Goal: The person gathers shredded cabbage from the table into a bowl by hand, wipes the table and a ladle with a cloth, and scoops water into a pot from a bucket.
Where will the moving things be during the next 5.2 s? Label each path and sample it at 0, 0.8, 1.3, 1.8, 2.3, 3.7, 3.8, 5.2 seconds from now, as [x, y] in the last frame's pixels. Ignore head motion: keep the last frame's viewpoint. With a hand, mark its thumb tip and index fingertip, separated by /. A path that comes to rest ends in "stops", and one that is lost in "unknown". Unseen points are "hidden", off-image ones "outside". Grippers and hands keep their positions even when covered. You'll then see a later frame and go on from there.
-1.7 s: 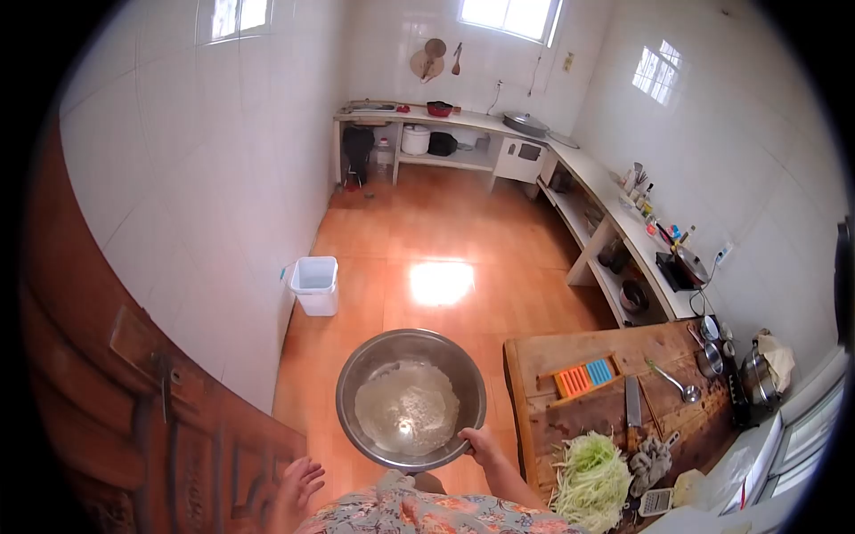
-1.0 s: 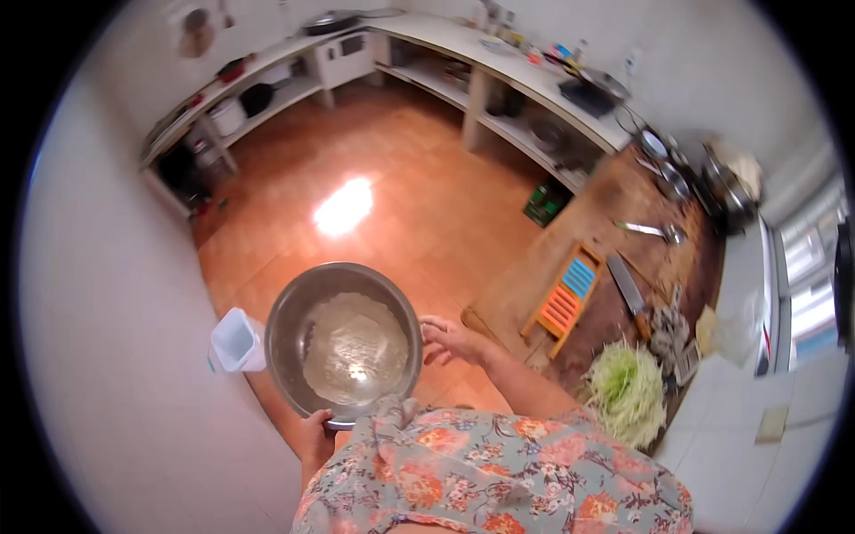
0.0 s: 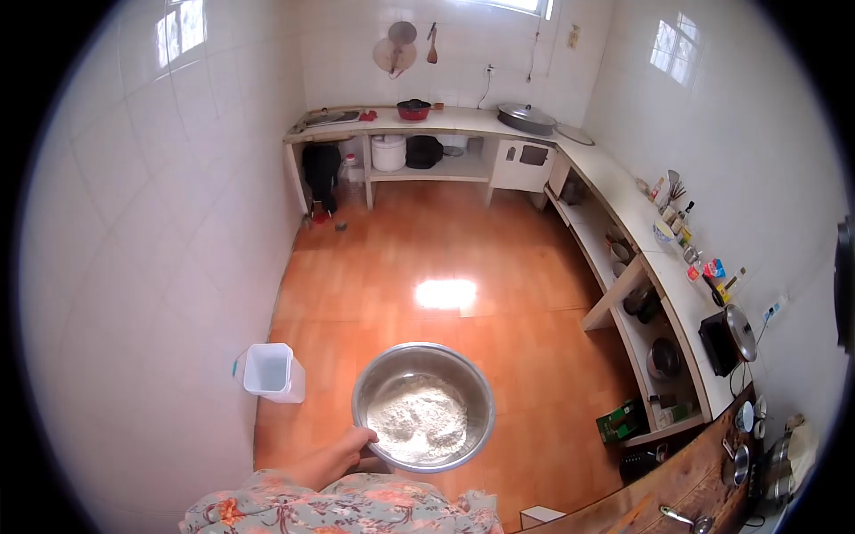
large steel bowl of flour: [422, 407] [387, 268] [368, 222] [363, 163] [356, 142] [333, 140] stops
wooden grater with blue and orange blades: [568, 460] [538, 293] [474, 186] [430, 153] [398, 124] [371, 113] [371, 113] hidden
left hand: [379, 432]/[382, 430] [358, 294]/[359, 296] [355, 240]/[355, 244] [351, 174]/[350, 179] [352, 148]/[349, 153] [339, 140]/[336, 146] stops
right hand: [529, 516]/[574, 518] [530, 289]/[542, 290] [478, 177]/[486, 180] [435, 139]/[437, 143] [406, 114]/[406, 117] [377, 110]/[376, 103] [379, 110]/[376, 103] [360, 108]/[356, 109]

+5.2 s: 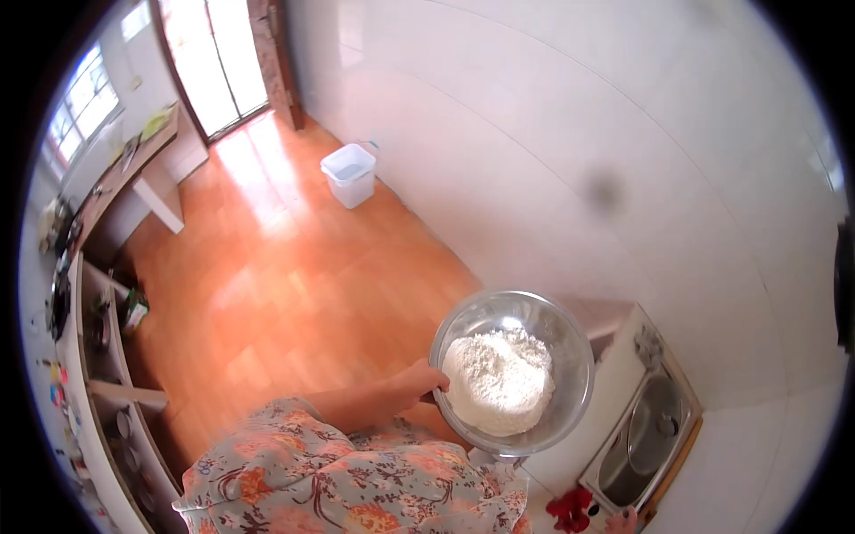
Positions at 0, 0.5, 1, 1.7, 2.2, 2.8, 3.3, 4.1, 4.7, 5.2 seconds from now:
large steel bowl of flour: [512, 372] [474, 383] [277, 329] [198, 259] [181, 194] [165, 161] [169, 143] [173, 138] stops
left hand: [449, 384]/[454, 378] [442, 455]/[435, 442] [280, 389]/[277, 386] [180, 287]/[184, 290] [163, 204]/[166, 209] [142, 168]/[144, 172] [150, 151]/[152, 154] [148, 149]/[154, 156] [121, 182]/[123, 184] [117, 181]/[118, 182]
right hand: [620, 515]/[633, 505] [581, 431]/[576, 421] [461, 293]/[457, 292] [298, 233]/[299, 232] [245, 168]/[249, 173] [183, 122]/[183, 131] [181, 118]/[182, 120] [173, 126]/[176, 129] [179, 118]/[184, 119] [174, 120]/[178, 123]

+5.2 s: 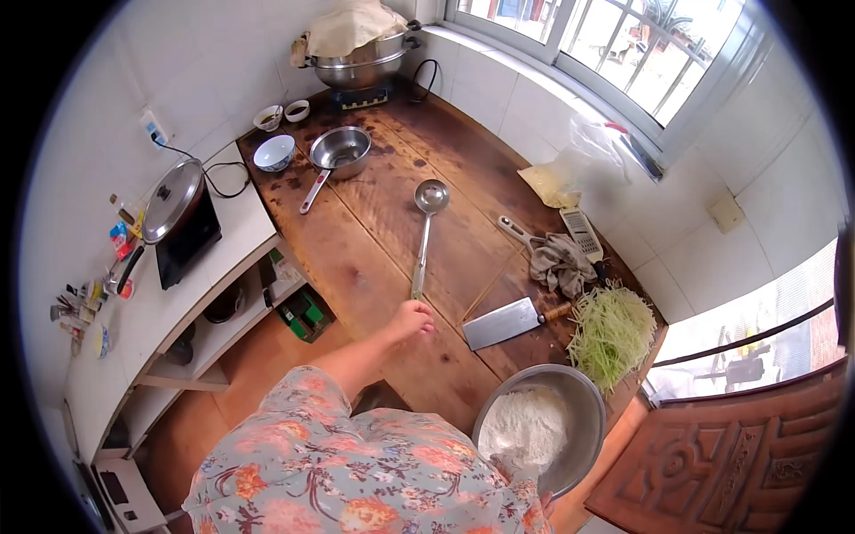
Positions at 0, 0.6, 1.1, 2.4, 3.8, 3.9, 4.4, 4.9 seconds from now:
large steel bowl of flour: [538, 433] [554, 425] stops
wooden chopsticks: [489, 287] [489, 287] [489, 287] [526, 245] [471, 296] [463, 294] [474, 300] [483, 292]
left hand: [431, 316]/[433, 312] [319, 183]/[312, 179] [337, 182]/[332, 185] [353, 188]/[348, 190] [255, 331]/[257, 327] [253, 345]/[256, 342] [230, 335]/[231, 337] [218, 317]/[216, 320]
right hand: [550, 491]/[551, 483] [548, 340]/[549, 334] [490, 273]/[511, 263] [527, 229]/[543, 223] [460, 298]/[469, 284] [453, 298]/[464, 285] [472, 319]/[474, 311] [478, 319]/[482, 312]

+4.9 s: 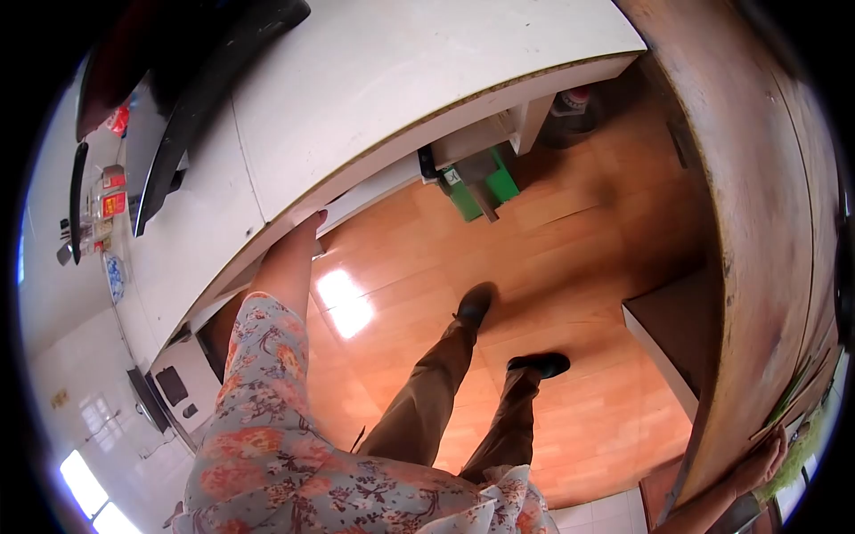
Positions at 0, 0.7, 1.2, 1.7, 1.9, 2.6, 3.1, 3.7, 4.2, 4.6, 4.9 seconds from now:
large steel bowl of flour: [735, 515] [735, 515] [735, 515] [735, 515] [735, 515] outside [730, 498] [732, 522] stops
wooden chopsticks: [798, 387] [789, 398] [787, 393] [779, 402] [763, 451] [810, 377] stops
smaller dark steel bowl: hidden hidden hidden [273, 241] [298, 261] [634, 494] outside outside outside outside [726, 525]
left hand: [307, 188]/[303, 191] [280, 202]/[277, 205] [255, 229]/[254, 233] [283, 269]/[265, 264] [297, 299]/[305, 299] outside/[581, 519] outside outside outside outside outside
right hand: [781, 444]/[786, 429] [778, 438]/[781, 426] [775, 431]/[780, 421] [775, 427]/[778, 421] [780, 433]/[782, 429] outside outside outside/[725, 527] [759, 484]/[767, 477] [776, 469]/[779, 465] [785, 479]/[787, 474]

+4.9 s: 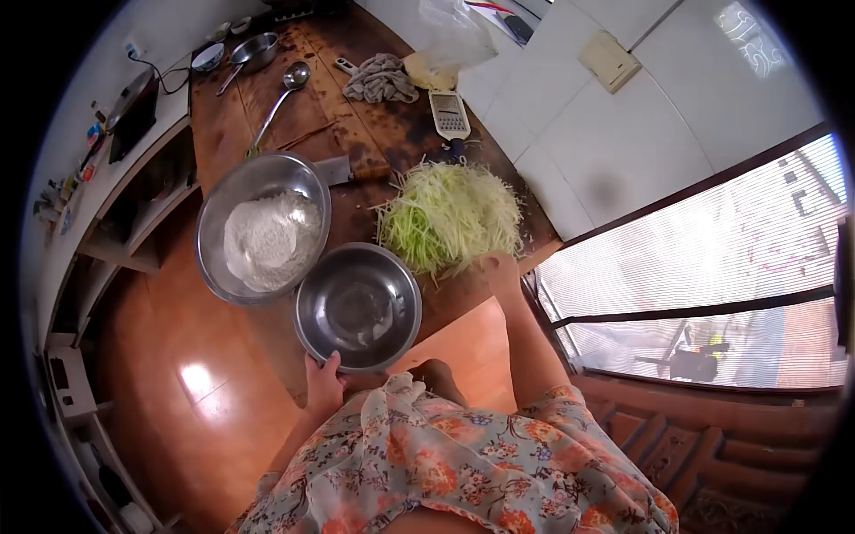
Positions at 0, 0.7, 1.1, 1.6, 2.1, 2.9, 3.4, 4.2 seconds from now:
shredded cabbage: [449, 216] [458, 212] [455, 209] [465, 196] [456, 194] [357, 297] [365, 292] [465, 193]
left hand: [338, 354]/[327, 342] [455, 219]/[412, 191] [467, 203]/[412, 205] [493, 183]/[474, 178] [471, 203]/[442, 186] [366, 314]/[330, 299] [371, 318]/[347, 289] [450, 191]/[450, 185]
right hand: [489, 257]/[490, 255] [494, 192]/[495, 181] [481, 195]/[485, 190] [494, 186]/[488, 179] [474, 206]/[468, 185] [375, 293]/[364, 261] [411, 271]/[399, 263] [475, 159]/[472, 146]

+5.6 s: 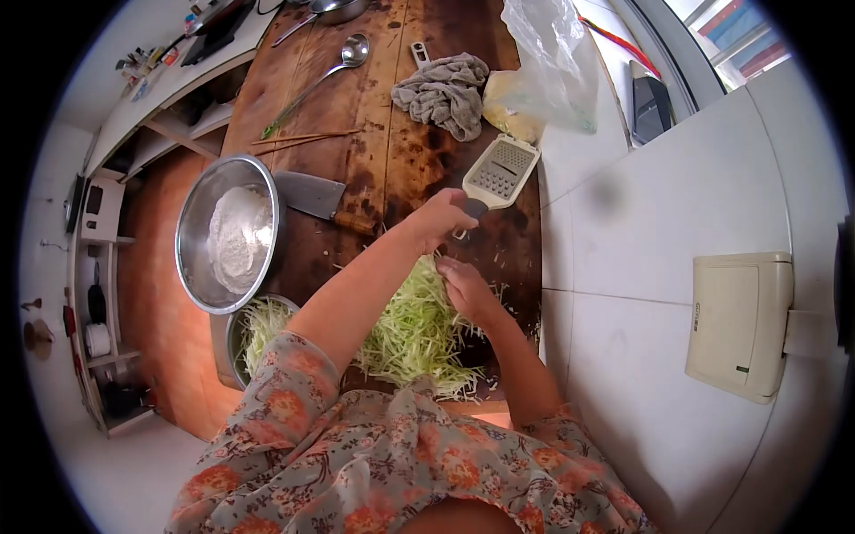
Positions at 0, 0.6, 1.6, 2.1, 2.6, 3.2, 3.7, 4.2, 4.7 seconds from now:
shredded cabbage: [417, 324] [417, 324] [404, 336] [406, 336] [409, 324] [368, 329] [232, 361] [253, 359] [252, 364]
left hand: [474, 224]/[471, 198] [480, 246]/[490, 224] [389, 300]/[390, 286] [388, 314]/[376, 286] [411, 293]/[403, 286] [378, 323]/[372, 299] [252, 360]/[244, 343] [258, 345]/[255, 329] [258, 350]/[252, 328]
right hand: [451, 278]/[442, 262] [430, 284]/[428, 269] [403, 316]/[396, 290] [467, 309]/[483, 283] [416, 305]/[430, 283] [392, 324]/[400, 296] [260, 369]/[255, 342] [267, 346]/[268, 330] [259, 356]/[262, 331]

